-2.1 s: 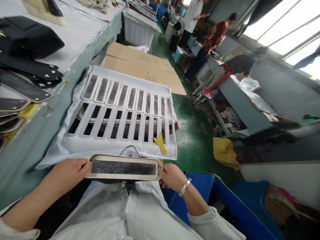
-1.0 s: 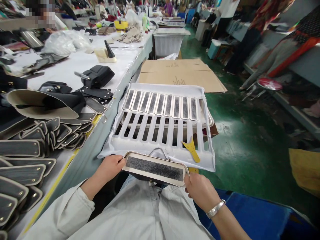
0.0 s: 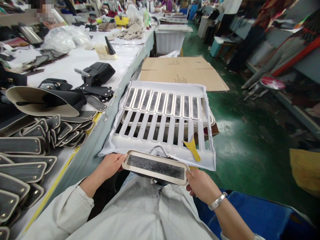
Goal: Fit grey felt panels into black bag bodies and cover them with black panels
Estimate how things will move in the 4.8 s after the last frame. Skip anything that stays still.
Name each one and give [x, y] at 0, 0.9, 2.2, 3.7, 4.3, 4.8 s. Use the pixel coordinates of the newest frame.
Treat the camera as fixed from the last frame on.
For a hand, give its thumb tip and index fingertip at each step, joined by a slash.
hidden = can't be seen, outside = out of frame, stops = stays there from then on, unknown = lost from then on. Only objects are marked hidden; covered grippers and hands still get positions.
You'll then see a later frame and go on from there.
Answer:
grey felt panel with cream border: [155, 167] [155, 166] [153, 166] [150, 164] [157, 167] [156, 172]
left hand: [128, 155]/[123, 167] [129, 155]/[125, 157] [151, 173]/[154, 171] [168, 190]/[175, 173] [156, 159]/[157, 151] unknown
right hand: [187, 173]/[188, 184] [187, 171]/[187, 183] [184, 177]/[185, 186] [185, 173]/[188, 182] [182, 173]/[189, 183] [184, 176]/[186, 167]

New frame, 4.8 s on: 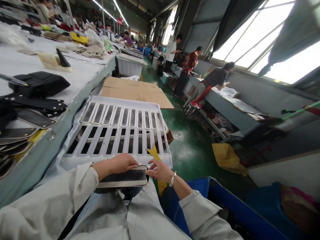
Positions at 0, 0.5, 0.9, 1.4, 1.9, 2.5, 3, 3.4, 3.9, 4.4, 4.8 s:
black bag body: [122, 191] [124, 190] [124, 190] [124, 193] [122, 190] [117, 191] [109, 168] [100, 167] [104, 165] [121, 167] [118, 168]
right hand: [145, 172]/[147, 165] [144, 166]/[146, 168] [144, 168]/[145, 170] [142, 169]/[143, 170] [138, 168]/[136, 167] [125, 168]/[119, 167] [116, 166]/[112, 167] [103, 166]/[98, 168] [110, 166]/[106, 170] [145, 175]/[141, 167] [144, 184]/[142, 185]

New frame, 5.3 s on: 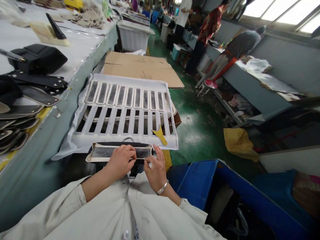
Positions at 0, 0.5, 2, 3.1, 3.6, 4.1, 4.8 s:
grey felt panel with cream border: [120, 153] [120, 152] [112, 150] [122, 152] stops
black bag body: [120, 145] [120, 144] [103, 155] [126, 161] [128, 164] [119, 143] [119, 142]
left hand: [133, 158]/[134, 161] [119, 160]/[118, 161] [89, 154]/[89, 157] [121, 162]/[127, 146] [141, 157]/[141, 143] [141, 161]/[145, 144] [142, 160]/[145, 145]
right hand: [148, 160]/[145, 162] [143, 168]/[136, 160] [103, 167]/[108, 147] [146, 163]/[147, 159] [146, 160]/[148, 147] [160, 146]/[157, 144] [161, 132]/[162, 133]

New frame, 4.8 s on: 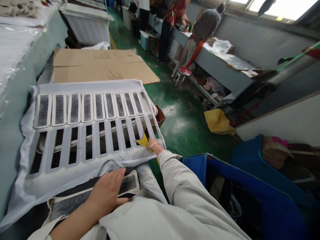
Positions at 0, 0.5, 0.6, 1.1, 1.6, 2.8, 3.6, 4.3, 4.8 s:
grey felt panel with cream border: [93, 197] [91, 199] [90, 200] [88, 202] [88, 205] stops
black bag body: [87, 185] [90, 188] [87, 187] [83, 193] [75, 227] [80, 192] stops
yellow plastic scraper: [144, 142] [151, 146] [153, 152] [155, 169] [143, 174] [129, 167] [140, 171] [140, 173] [140, 173]
left hand: [125, 195]/[125, 174] [132, 207]/[144, 183] [133, 206]/[144, 184] [134, 202]/[141, 186] [135, 199]/[139, 187] [134, 203]/[138, 186] [132, 203]/[137, 187] [128, 203]/[135, 190] [127, 201]/[136, 186]
right hand: [144, 143]/[146, 142] [146, 150]/[147, 148] [149, 155]/[150, 155] [156, 178]/[152, 169] [145, 175]/[144, 173] [121, 172]/[120, 172] [130, 164]/[139, 164] [130, 167]/[138, 166] [130, 166]/[138, 167]

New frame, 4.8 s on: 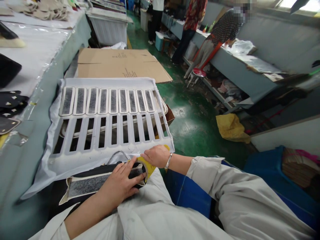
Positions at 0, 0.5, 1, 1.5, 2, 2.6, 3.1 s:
grey felt panel with cream border: [104, 183] [104, 183] [104, 181] [107, 182] [110, 182] [109, 183] [111, 181]
black bag body: [98, 171] [99, 172] [96, 172] [108, 195] [112, 194] [112, 195] [114, 192]
yellow plastic scraper: [149, 165] [147, 167] [146, 168] [145, 168] [146, 169] [146, 172] [155, 168]
left hand: [136, 186]/[146, 174] [131, 188]/[142, 177] [128, 187]/[139, 172] [134, 169]/[138, 145] [138, 159]/[138, 166] [137, 165]/[141, 167] [138, 156]/[140, 162]
right hand: [141, 155]/[148, 158] [143, 156]/[149, 160] [143, 156]/[148, 161] [144, 157]/[149, 161] [143, 158]/[149, 161] [142, 162]/[148, 166] [150, 155]/[159, 166]

